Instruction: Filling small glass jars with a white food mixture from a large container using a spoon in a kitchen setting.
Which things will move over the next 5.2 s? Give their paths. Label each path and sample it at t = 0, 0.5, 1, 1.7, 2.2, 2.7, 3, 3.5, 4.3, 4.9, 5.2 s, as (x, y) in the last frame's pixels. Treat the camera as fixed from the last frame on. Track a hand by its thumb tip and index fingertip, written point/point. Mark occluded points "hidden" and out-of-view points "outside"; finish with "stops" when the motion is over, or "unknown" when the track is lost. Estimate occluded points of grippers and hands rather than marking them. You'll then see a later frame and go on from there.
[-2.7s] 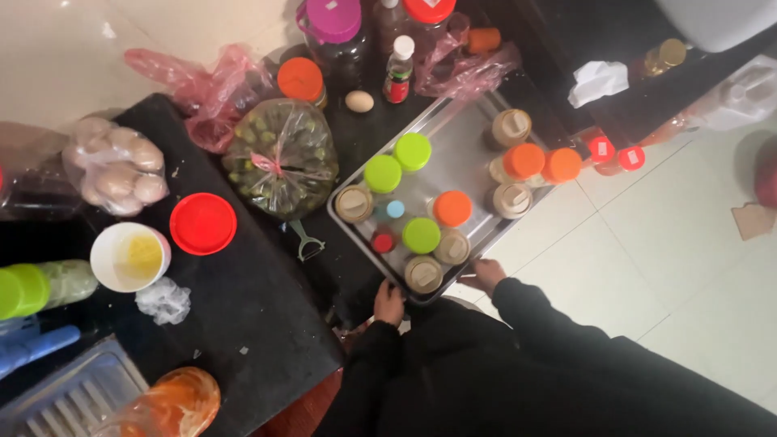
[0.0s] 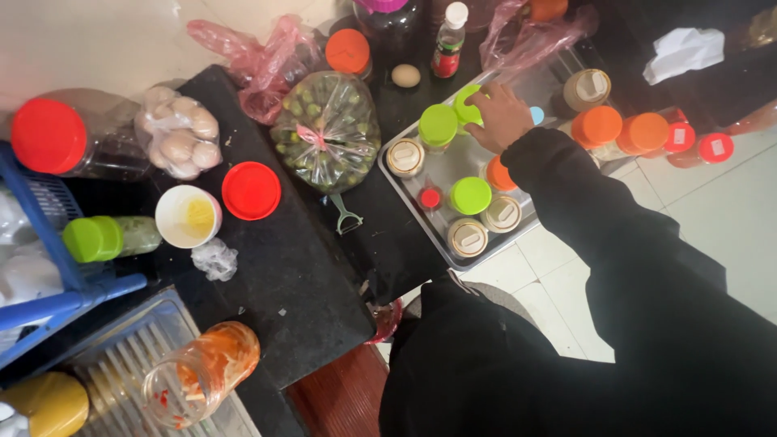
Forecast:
green lid: (470, 104) (463, 112) (467, 109) (493, 89) (341, 284) (295, 427) (322, 404) (353, 333) (491, 102) (469, 149) (469, 149)
green lid: (438, 124) (438, 124) (438, 124) (438, 124) (438, 124) (438, 124) (438, 124) (438, 124) (438, 124) (438, 124) (348, 202)
small glass jar with green spoon: hidden hidden (463, 127) (477, 110) (324, 302) hidden hidden hidden (270, 283) (247, 249) (247, 249)
right hand: (465, 125)/(469, 103) (458, 122)/(458, 98) (466, 135)/(464, 79) (482, 123)/(495, 69) (332, 331)/(324, 264) outside/(287, 412) outside/(302, 390) (340, 376)/(322, 314) (480, 107)/(492, 76) (444, 152)/(425, 94) (422, 148)/(424, 95)

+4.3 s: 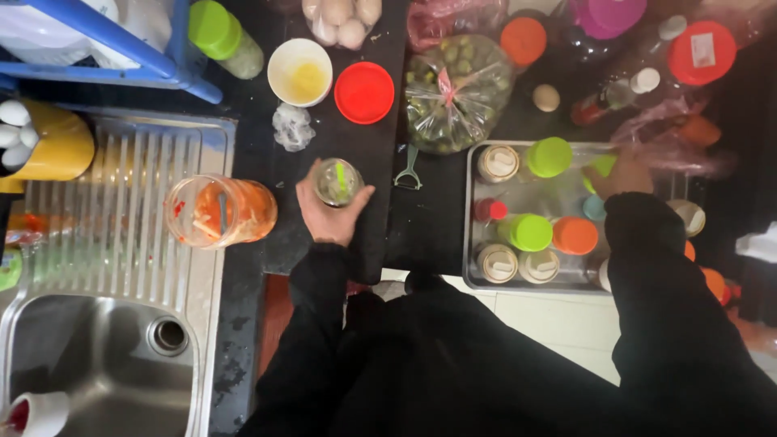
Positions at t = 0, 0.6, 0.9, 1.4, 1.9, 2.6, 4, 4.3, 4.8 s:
green lid: (600, 172) (562, 196) (562, 196) (562, 196) (562, 196) (562, 196) (558, 161) (584, 168) (584, 168)
green lid: (550, 157) (550, 157) (550, 154) (474, 225) (422, 222) (453, 163) (538, 166) stops
small glass jar with green spoon: (336, 182) (331, 139) stops
small glass jar with orange spoon: (529, 168) (529, 168) (533, 167) (448, 233) (331, 210) (307, 174) stops
left hand: (373, 192)/(316, 161) (371, 164)/(288, 145) (397, 251)/(371, 235) (461, 293)/(422, 228) (345, 209)/(310, 192) (331, 171)/(286, 153) (385, 261)/(375, 251) (353, 275)/(348, 271) (429, 263)/(426, 253)
right hand: (588, 169)/(617, 152) (542, 184)/(566, 126) (527, 167)/(563, 126) (436, 250)/(488, 206) (395, 230)/(431, 200) (473, 139)/(448, 151) (537, 170)/(571, 147) (558, 175)/(596, 161) (521, 249)/(527, 205)

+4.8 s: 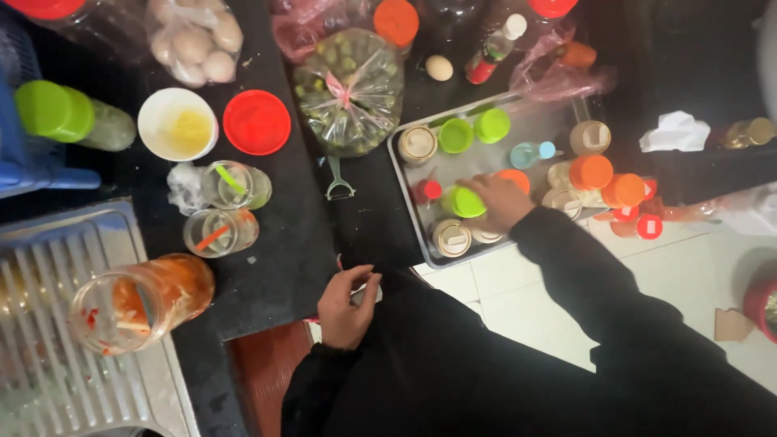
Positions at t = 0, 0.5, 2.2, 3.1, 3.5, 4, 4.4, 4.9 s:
green lid: (467, 202) (475, 203) (489, 152) stops
orange lid: (512, 182) (512, 182) (512, 182) (540, 200) (313, 332) (317, 269) (354, 244) (376, 197)
small glass jar with green spoon: (449, 203) (456, 197) (237, 273) stops
small glass jar with green spoon: hidden hidden (495, 177) (485, 213) (421, 227) (354, 241) (309, 250) (274, 236)
left hand: (379, 276)/(372, 267) (430, 265)/(413, 236) (295, 255)/(243, 263) (447, 296)/(413, 245) (324, 371)/(291, 311) (327, 281)/(283, 273) (338, 254)/(287, 264) (309, 234)/(301, 246)
right hand: (465, 223)/(455, 179) (454, 233)/(472, 173) (492, 135)/(511, 111) (501, 233)/(514, 176) (290, 389)/(260, 355) (321, 309)/(285, 290) (343, 289)/(326, 228) (371, 220)/(381, 172)

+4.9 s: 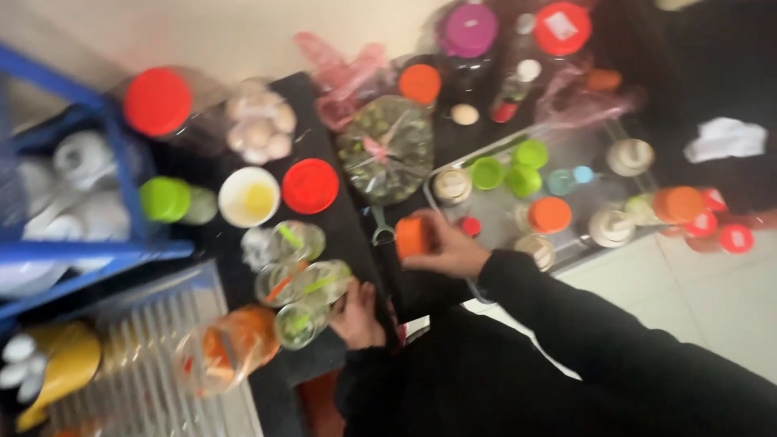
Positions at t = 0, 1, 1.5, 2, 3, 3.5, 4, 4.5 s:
orange lid: (414, 238) (553, 135) stops
orange lid: (549, 215) (539, 214) (366, 380) (353, 357) (494, 151) (486, 136) stops
orange lid: (680, 204) (680, 204) (680, 204) (680, 204) (680, 204) (681, 194) (488, 294) outside
small glass jar with green spoon: (527, 217) (524, 216) (443, 288) (346, 376) (333, 314) (326, 313) stops
small glass jar with green spoon: (643, 209) (643, 209) (643, 209) (643, 209) (643, 209) (646, 203) (454, 301) (390, 330)
left hand: (355, 278)/(350, 290) (437, 295)/(421, 287) (358, 375)/(338, 357) (377, 367)/(331, 348) (381, 284)/(351, 303) (367, 309)/(366, 329) (470, 347)/(424, 297) (343, 413)/(305, 397)
right hand: (409, 260)/(414, 216) (524, 233)/(541, 195) (349, 428)/(323, 391) (358, 392)/(326, 387) (506, 172)/(533, 139) (649, 197)/(714, 182) (475, 323)/(480, 263) outside

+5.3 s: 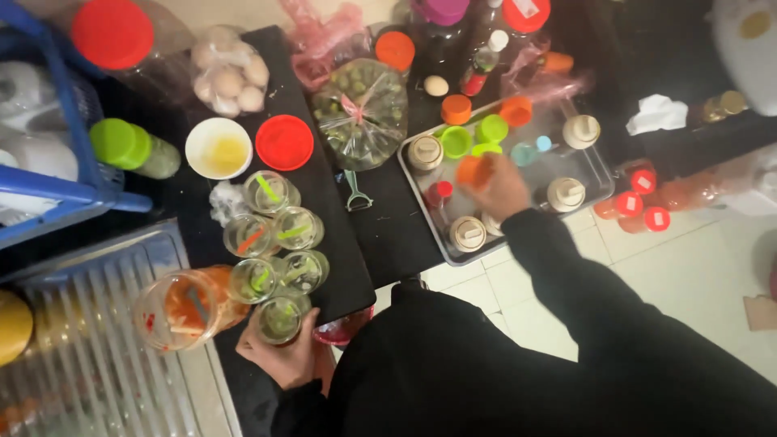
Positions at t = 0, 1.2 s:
small glass jar with green spoon: (280, 319) (268, 332)
large red lid: (284, 142) (209, 185)
large jar of orange pickled vegetables: (192, 307) (210, 290)
left hand: (315, 311)/(257, 309) (238, 332)/(124, 329)
right hand: (456, 190)/(479, 160) (230, 184)/(224, 156)

